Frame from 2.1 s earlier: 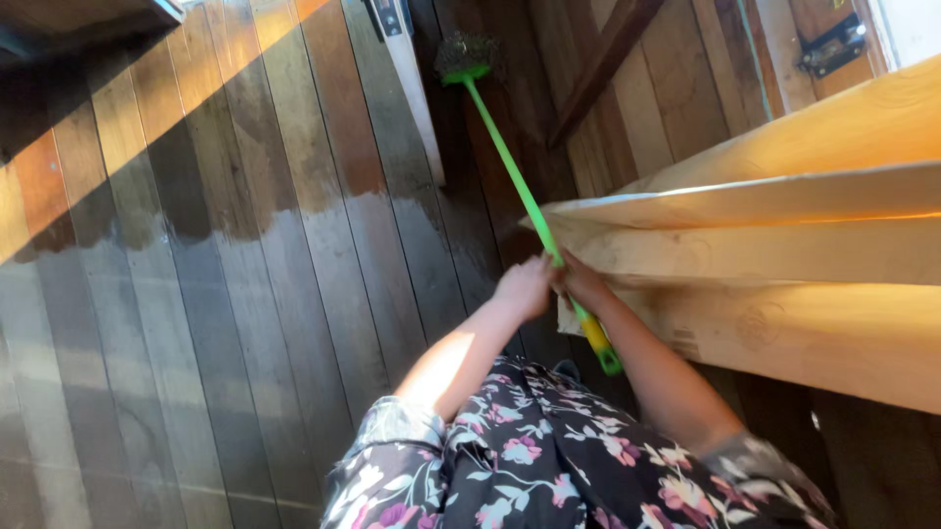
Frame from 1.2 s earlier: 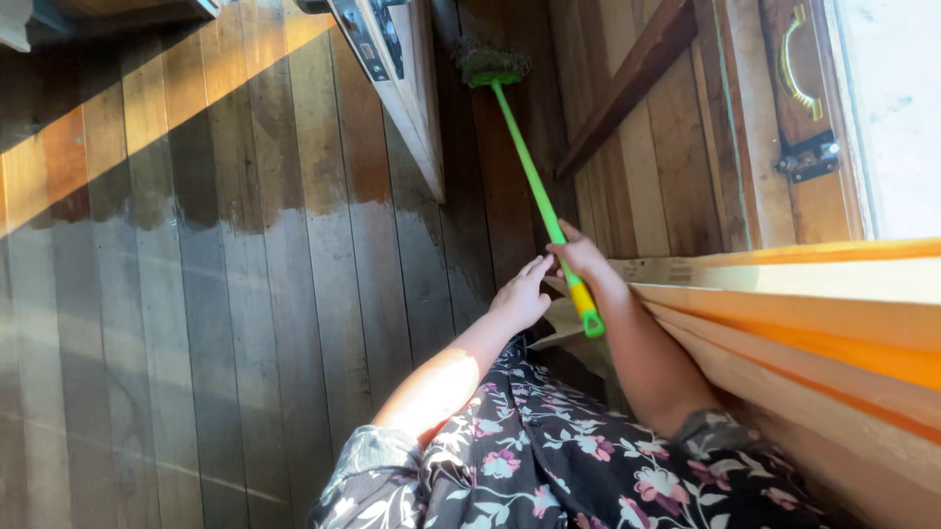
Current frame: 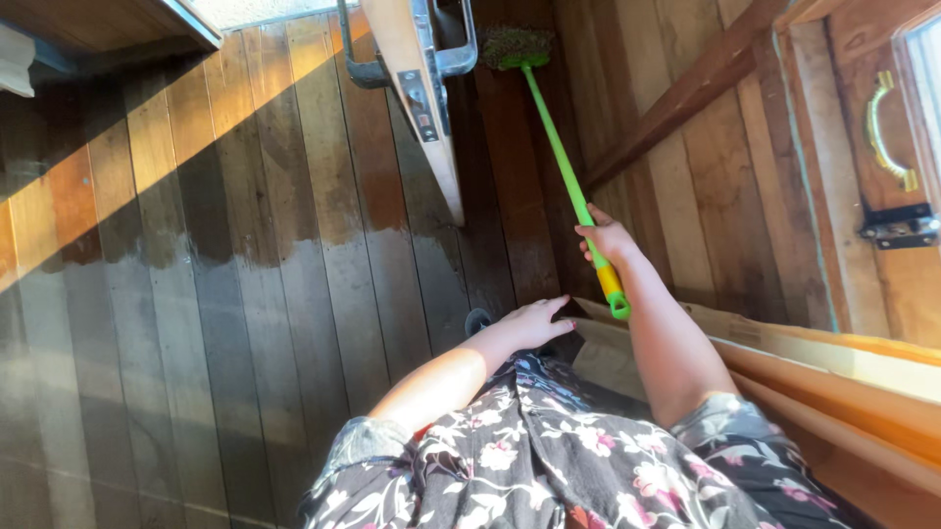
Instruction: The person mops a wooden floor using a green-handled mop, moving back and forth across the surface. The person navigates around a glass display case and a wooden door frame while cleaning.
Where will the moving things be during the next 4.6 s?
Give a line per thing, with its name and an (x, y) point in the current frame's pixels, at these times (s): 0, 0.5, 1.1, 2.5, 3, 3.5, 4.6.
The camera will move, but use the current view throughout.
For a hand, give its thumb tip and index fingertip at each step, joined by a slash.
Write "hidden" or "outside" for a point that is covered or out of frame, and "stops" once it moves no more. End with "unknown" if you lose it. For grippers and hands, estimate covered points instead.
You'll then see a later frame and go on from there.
green-handled string mop: (560, 159) (559, 219) (543, 92) (541, 115) (584, 251) (580, 232) (536, 260)
left hand: (573, 328)/(565, 296) (592, 314)/(585, 284) (566, 244)/(548, 225) (567, 218)/(554, 210) (661, 408)/(651, 395) (657, 318)/(656, 287) (590, 344)/(585, 307)
right hand: (576, 235)/(588, 209) (610, 371)/(618, 322) (565, 172)/(569, 133) (576, 183)/(582, 156) (629, 375)/(636, 341) (631, 372)/(628, 346) (599, 435)/(605, 388)

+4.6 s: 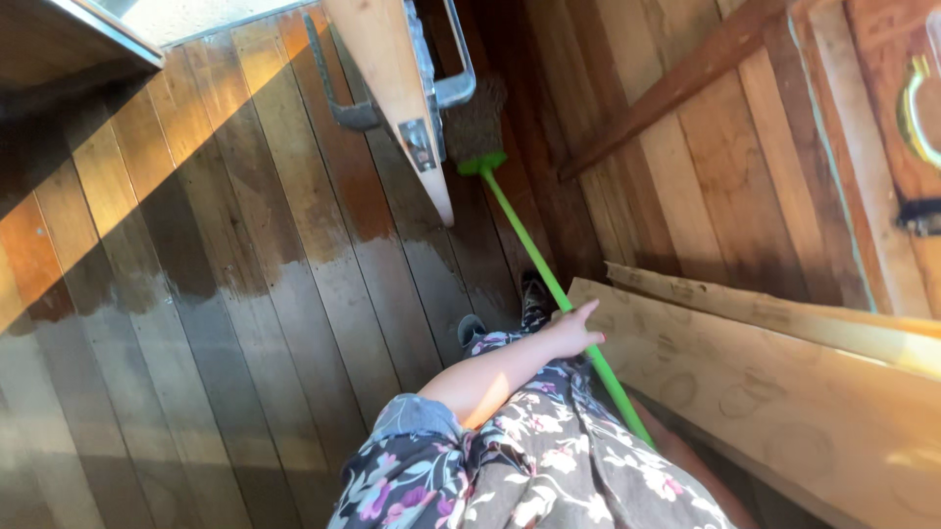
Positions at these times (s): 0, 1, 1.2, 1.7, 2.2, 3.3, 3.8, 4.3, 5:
green-handled string mop: (537, 260) (592, 379) (615, 451) (608, 425) (570, 457) (549, 525) (527, 508) (496, 524) (464, 506)
left hand: (603, 339)/(592, 300) (637, 488)/(629, 437) (646, 515)/(642, 464) outside/(594, 487) outside/(595, 521) outside outside/(549, 528) outside outside
right hand: (625, 429)/(624, 381) outside/(658, 488) outside (623, 520)/(626, 489) outside outside outside outside outside/(500, 520)

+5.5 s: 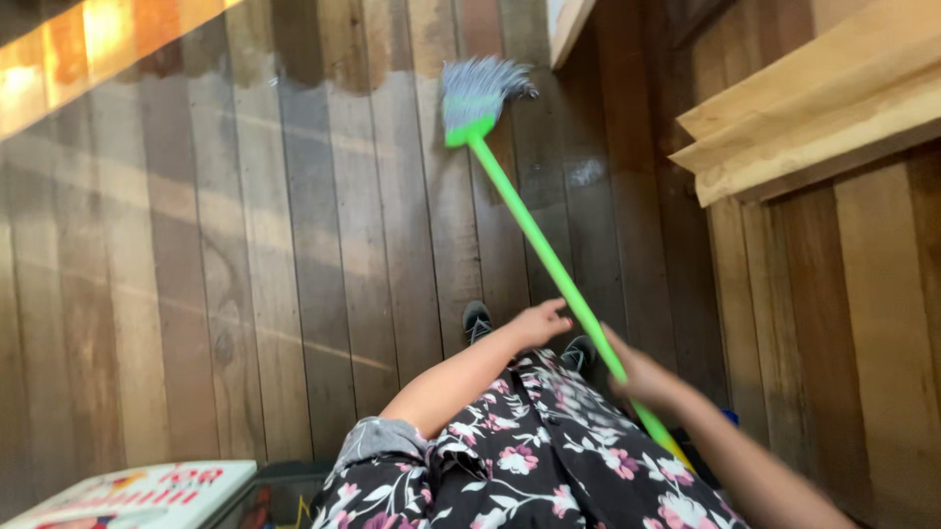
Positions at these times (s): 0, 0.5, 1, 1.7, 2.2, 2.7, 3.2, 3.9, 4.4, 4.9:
green-handled string mop: (541, 247) (531, 268) (513, 285) (460, 247) (416, 246) (404, 247) (399, 282) (352, 249) (301, 240) (322, 289)
left hand: (569, 324)/(560, 301) (569, 313)/(567, 304) (564, 332)/(561, 316) (498, 284)/(498, 271) (474, 319)/(476, 320) (455, 307)/(460, 306) (459, 339)/(453, 335) (390, 291)/(388, 277) (342, 294)/(353, 292) (372, 341)/(374, 327)
right hand: (616, 385)/(606, 325) (583, 372)/(580, 321) (572, 388)/(557, 331) (482, 319)/(477, 281) (469, 380)/(464, 314) (445, 339)/(438, 302) (449, 401)/(446, 341) (363, 329)/(376, 299) (319, 353)/(326, 295) (346, 408)/(345, 359)

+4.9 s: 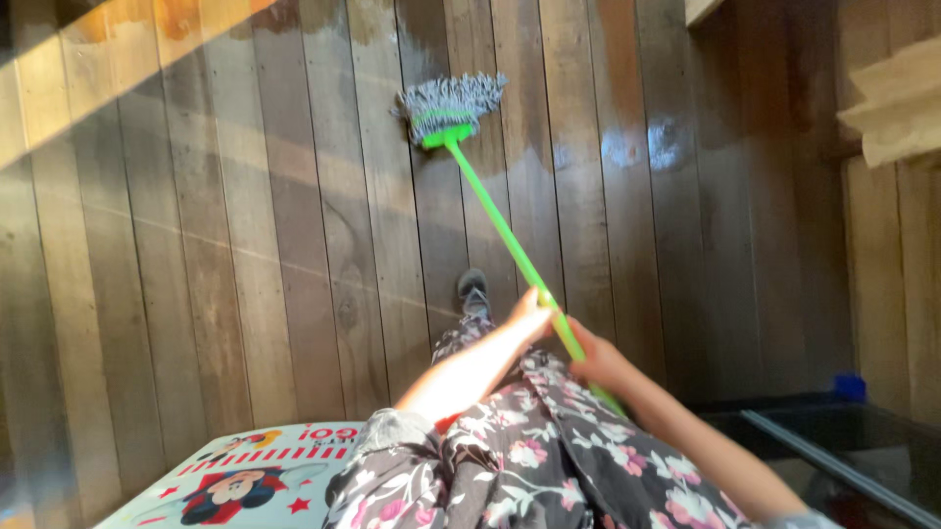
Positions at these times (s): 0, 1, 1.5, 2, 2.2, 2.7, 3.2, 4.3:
green-handled string mop: (516, 253) (430, 222) (400, 169) (410, 230) (411, 267) (359, 163) (310, 206) (283, 220)
left hand: (559, 306)/(554, 293) (487, 312)/(491, 310) (412, 258)/(417, 242) (460, 307)/(465, 295) (487, 329)/(488, 318) (350, 278)/(360, 268) (359, 281)/(367, 268) (350, 338)/(360, 312)
right hand: (574, 370)/(562, 322) (485, 381)/(493, 334) (421, 249)/(422, 206) (459, 370)/(455, 313) (475, 415)/(484, 370) (386, 227)/(384, 194) (360, 352)/(364, 293) (325, 351)/(334, 296)

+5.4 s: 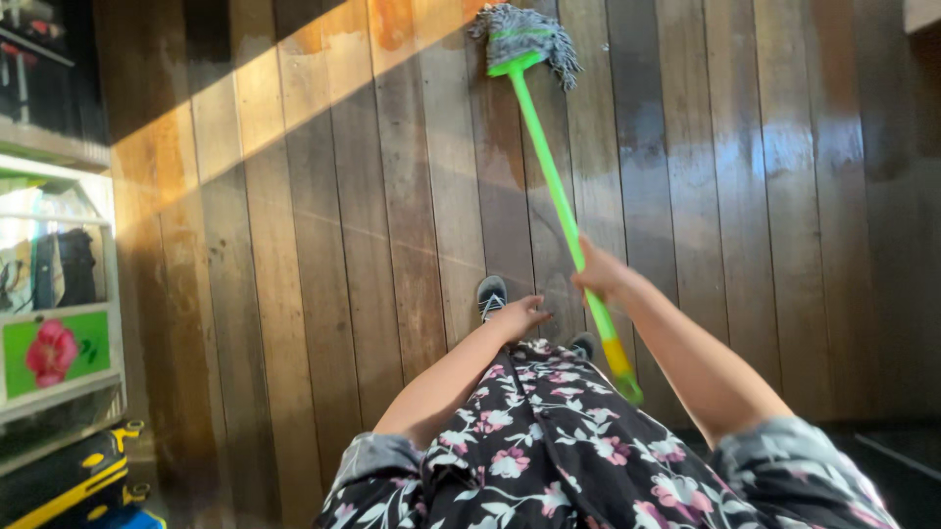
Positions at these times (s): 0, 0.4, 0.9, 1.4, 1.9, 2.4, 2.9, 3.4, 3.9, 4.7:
green-handled string mop: (556, 191) (544, 296) (515, 203) (486, 210) (477, 227) (441, 162) (453, 290) (407, 151) (393, 238) (348, 167)
left hand: (548, 317)/(537, 299) (589, 381)/(588, 356) (525, 314)/(520, 294) (498, 320)/(500, 301) (481, 295)/(487, 277) (444, 316)/(450, 302) (499, 375)/(507, 354) (383, 318)/(391, 301) (414, 325)/(427, 310) (367, 325)/(374, 302)
right hand: (576, 280)/(577, 237) (618, 443)/(620, 388) (537, 275)/(540, 238) (523, 342)/(534, 295) (514, 360)/(519, 311) (461, 251)/(466, 208) (493, 451)/(507, 405) (420, 219)/(422, 188) (426, 395)/(432, 343) (355, 222)/(366, 196)

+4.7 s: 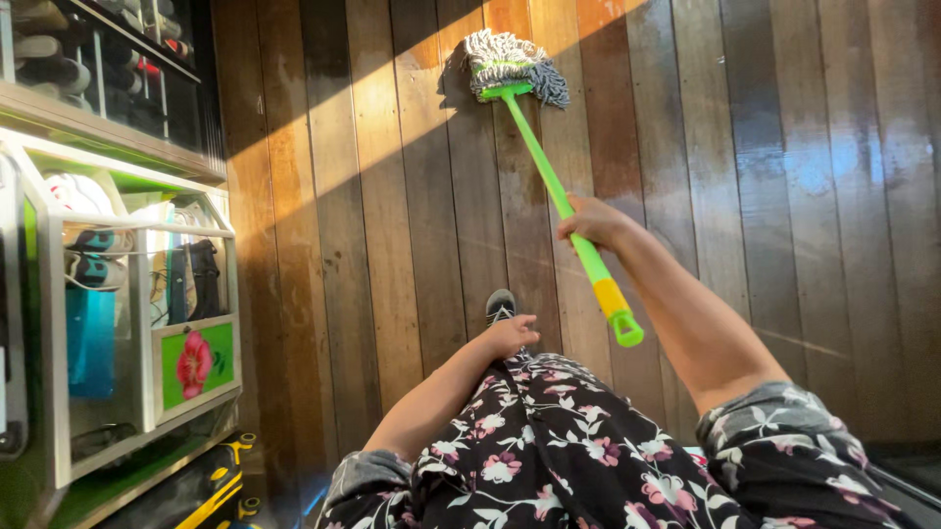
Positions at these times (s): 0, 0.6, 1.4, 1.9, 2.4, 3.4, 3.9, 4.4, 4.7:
green-handled string mop: (550, 179) (551, 319) (480, 199) (480, 281) (465, 235) (432, 233) (399, 265) (394, 277) (351, 196)
left hand: (543, 337)/(538, 314) (590, 412)/(588, 390) (452, 352)/(455, 333) (495, 350)/(502, 335) (457, 370)/(461, 352) (400, 384)/(407, 372) (422, 382)/(428, 364) (392, 373)/(400, 348) (343, 377)/(349, 355)
right hand: (559, 234)/(558, 208) (614, 465)/(612, 417) (493, 275)/(498, 234) (520, 444)/(529, 395) (477, 310)/(485, 265) (448, 291)/(451, 252) (436, 392)/(441, 337) (420, 378)/(431, 327) (357, 247)/(369, 218)

